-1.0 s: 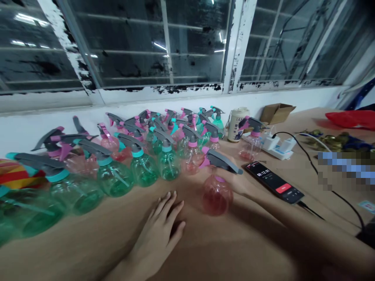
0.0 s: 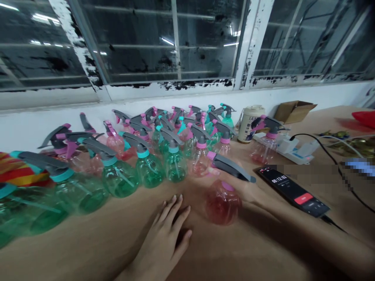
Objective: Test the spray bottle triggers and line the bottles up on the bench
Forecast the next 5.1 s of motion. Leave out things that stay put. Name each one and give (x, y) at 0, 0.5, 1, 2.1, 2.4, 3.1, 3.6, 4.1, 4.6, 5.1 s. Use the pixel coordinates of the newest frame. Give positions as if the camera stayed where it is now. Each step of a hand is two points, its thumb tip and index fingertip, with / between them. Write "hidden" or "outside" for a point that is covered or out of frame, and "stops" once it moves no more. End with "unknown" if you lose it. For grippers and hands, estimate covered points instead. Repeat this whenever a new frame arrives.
right hand: (209, 173)/(212, 177) (209, 175)/(205, 171) (207, 172)/(204, 172) (208, 176)/(208, 175) (209, 175)/(210, 180) (209, 175)/(206, 170) (209, 173)/(208, 173) (211, 172)/(212, 175) (208, 186)/(206, 183) (209, 186)/(212, 188)

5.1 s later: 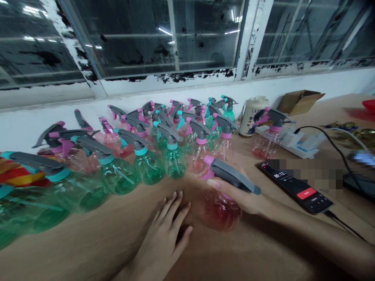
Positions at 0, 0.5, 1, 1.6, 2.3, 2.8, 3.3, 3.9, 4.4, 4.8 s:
pink spray bottle with grey trigger head: (224, 198) (224, 199) (223, 197) (249, 178) (244, 140) (245, 138) (246, 141) stops
pale pink spray bottle with grey trigger head: (270, 137) (270, 137) (270, 137) (270, 137) (270, 137) (270, 137) (269, 134) (288, 131) (183, 207) (178, 217)
left hand: (188, 226)/(191, 205) (188, 226)/(191, 205) (187, 224)/(191, 205) (185, 222)/(190, 202) (179, 220)/(188, 199) (181, 223)/(187, 200) (182, 221)/(187, 198) (183, 220)/(188, 198) (178, 253)/(163, 206) (178, 252)/(167, 210)
right hand: (208, 183)/(211, 186) (205, 180)/(219, 186) (208, 204)/(209, 186) (252, 180)/(247, 168) (245, 136)/(242, 130) (255, 137)/(254, 129) (266, 135)/(270, 128) (287, 136)/(284, 126) (180, 226)/(183, 196) (173, 246)/(164, 202)

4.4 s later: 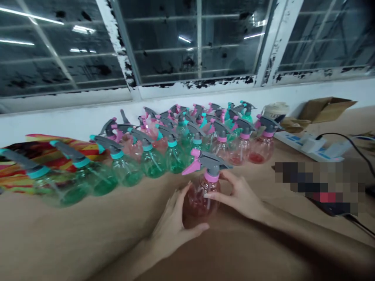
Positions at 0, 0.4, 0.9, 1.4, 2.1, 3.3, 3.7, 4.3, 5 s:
pale pink spray bottle with grey trigger head: (205, 188) (201, 195) (202, 192) (210, 182) (212, 179) stops
left hand: (201, 222)/(190, 185) (200, 222)/(191, 190) (202, 226)/(192, 192) (200, 229)/(195, 194) (197, 221)/(196, 195) stops
right hand: (206, 198)/(207, 179) (203, 207)/(194, 178) (188, 182)/(186, 181) (198, 171)/(204, 171) (201, 168)/(197, 168) (201, 170)/(199, 167) (201, 171)/(197, 162) (199, 168)/(207, 172) (202, 170)/(208, 171)

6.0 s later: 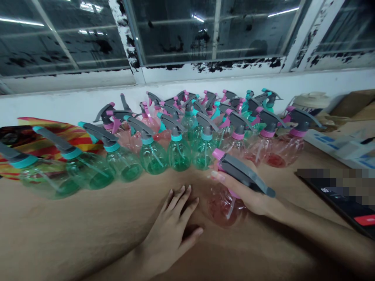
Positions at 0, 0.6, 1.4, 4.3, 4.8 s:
green spray bottle with teal collar: (39, 172) (39, 172) (39, 172) (39, 172) (41, 184)
left hand: (200, 229)/(199, 201) (199, 229)/(199, 200) (199, 228)/(199, 201) (46, 217)/(50, 208) (72, 188)/(42, 177)
right hand: (213, 175)/(216, 182) (211, 176)/(212, 175) (211, 176)/(218, 181) unknown

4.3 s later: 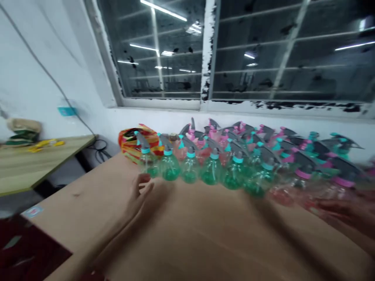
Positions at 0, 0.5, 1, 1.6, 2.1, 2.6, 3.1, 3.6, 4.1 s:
green spray bottle with teal collar: (148, 158) (148, 161) (143, 167) (243, 198) (293, 211) (303, 214) (309, 213) (312, 214) hidden
left hand: (152, 182)/(151, 178) (156, 170)/(143, 157) (153, 174)/(141, 164) (254, 226)/(233, 186) (304, 251)/(272, 199) (258, 219)/(256, 203) (255, 221)/(253, 206) stops

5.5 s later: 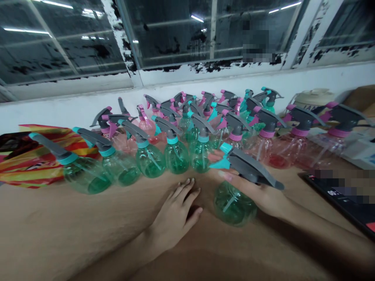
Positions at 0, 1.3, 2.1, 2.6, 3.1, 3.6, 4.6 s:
green spray bottle with teal collar: (236, 193) hidden (238, 194) (238, 192) (239, 193) (238, 194) (165, 236)
left hand: (201, 208)/(200, 191) (200, 208)/(200, 191) (200, 208)/(200, 190) (200, 208)/(200, 190) (199, 208)/(199, 190) (200, 209)/(200, 190) (177, 256)/(169, 210)

